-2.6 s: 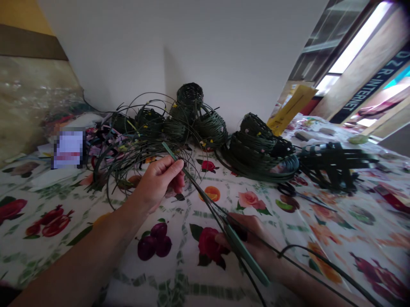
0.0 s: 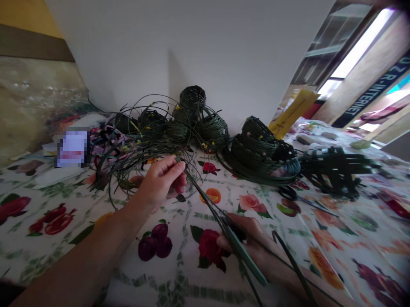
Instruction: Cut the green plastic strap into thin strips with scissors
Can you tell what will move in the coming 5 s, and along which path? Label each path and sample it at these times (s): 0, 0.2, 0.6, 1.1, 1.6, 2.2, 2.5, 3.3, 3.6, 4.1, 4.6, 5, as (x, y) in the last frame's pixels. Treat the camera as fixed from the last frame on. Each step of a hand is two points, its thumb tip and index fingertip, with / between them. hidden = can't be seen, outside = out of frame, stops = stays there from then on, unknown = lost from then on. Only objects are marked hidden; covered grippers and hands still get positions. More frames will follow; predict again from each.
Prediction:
green plastic strap split into thin strips: (210, 207) (212, 208) (213, 209) (214, 211) (215, 213) (213, 212) (215, 212) (215, 212) (215, 214) (215, 215) (216, 216) (218, 218)
left hand: (188, 163)/(182, 177) (190, 165)/(184, 178) (189, 165)/(183, 177) (190, 166)/(183, 178) (191, 168)/(184, 180) (187, 165)/(182, 175) (189, 168)/(184, 177) (190, 168)/(184, 180) (193, 169)/(186, 180) (192, 169)/(187, 180) (196, 173)/(191, 184) (196, 173)/(191, 185)

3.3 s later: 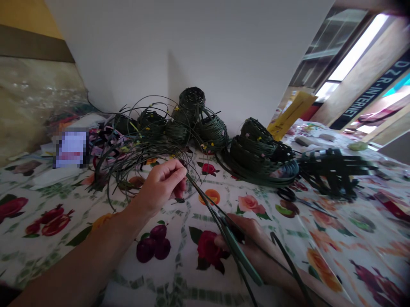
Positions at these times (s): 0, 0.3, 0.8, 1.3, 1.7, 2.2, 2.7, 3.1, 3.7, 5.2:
green-handled scissors: (231, 238) (230, 240) (229, 238) (230, 238) (231, 239) (229, 233) (228, 232) (228, 231) (225, 225) (245, 205)
green plastic strap split into thin strips: (213, 213) (214, 215) (213, 216) (215, 217) (217, 219) (221, 221) (221, 222) (222, 225) (226, 237) (268, 230)
left hand: (189, 169)/(183, 181) (192, 170)/(185, 181) (191, 170)/(186, 181) (195, 174)/(189, 185) (195, 174)/(190, 186) (202, 180)/(197, 187) (202, 185)/(199, 189) (206, 189)/(203, 195) (203, 187)/(200, 191) (228, 228)/(219, 240)
right hand: (217, 240)/(231, 243) (217, 243)/(228, 246) (218, 241)/(232, 247) (217, 240)/(230, 246) (214, 236)/(232, 246) (219, 229)/(232, 238) (217, 229)/(231, 237) (217, 230)/(232, 237) (211, 222)/(230, 233) (238, 207)/(238, 219)

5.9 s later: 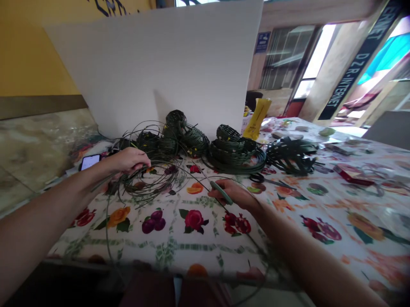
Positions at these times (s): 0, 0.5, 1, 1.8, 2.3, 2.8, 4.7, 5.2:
green-handled scissors: (214, 184) (215, 180) (214, 182) (213, 181) (214, 177) (219, 175) (233, 186) (233, 185)
green plastic strap split into thin strips: (173, 165) (176, 146) (186, 162) (167, 252) (162, 255) (121, 171) (182, 185) (147, 181)
left hand: (152, 163)/(148, 167) (146, 131)/(151, 136) (177, 138)/(183, 148) (161, 155)/(160, 161) (161, 161)/(164, 167) (115, 136)/(117, 140) (161, 279)/(159, 255) (136, 171)/(135, 173)
right hand: (209, 195)/(220, 198) (210, 191)/(219, 195) (207, 191)/(216, 195) (205, 190)/(215, 194) (207, 183)/(217, 190) (212, 178)/(220, 188) (234, 181)/(238, 184) unknown

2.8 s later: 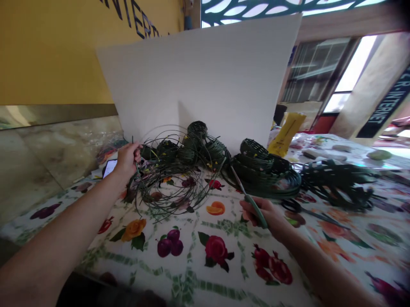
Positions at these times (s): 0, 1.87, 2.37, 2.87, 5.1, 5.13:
green-handled scissors: (249, 198) (260, 211) (259, 209) stops
green plastic strap split into thin strips: (142, 181) (204, 204) (173, 200) hidden hidden hidden
left hand: (141, 144)/(142, 148) outside/(176, 291) (162, 187)/(160, 189) unknown
right hand: (240, 201)/(249, 213) (262, 205)/(266, 209) unknown

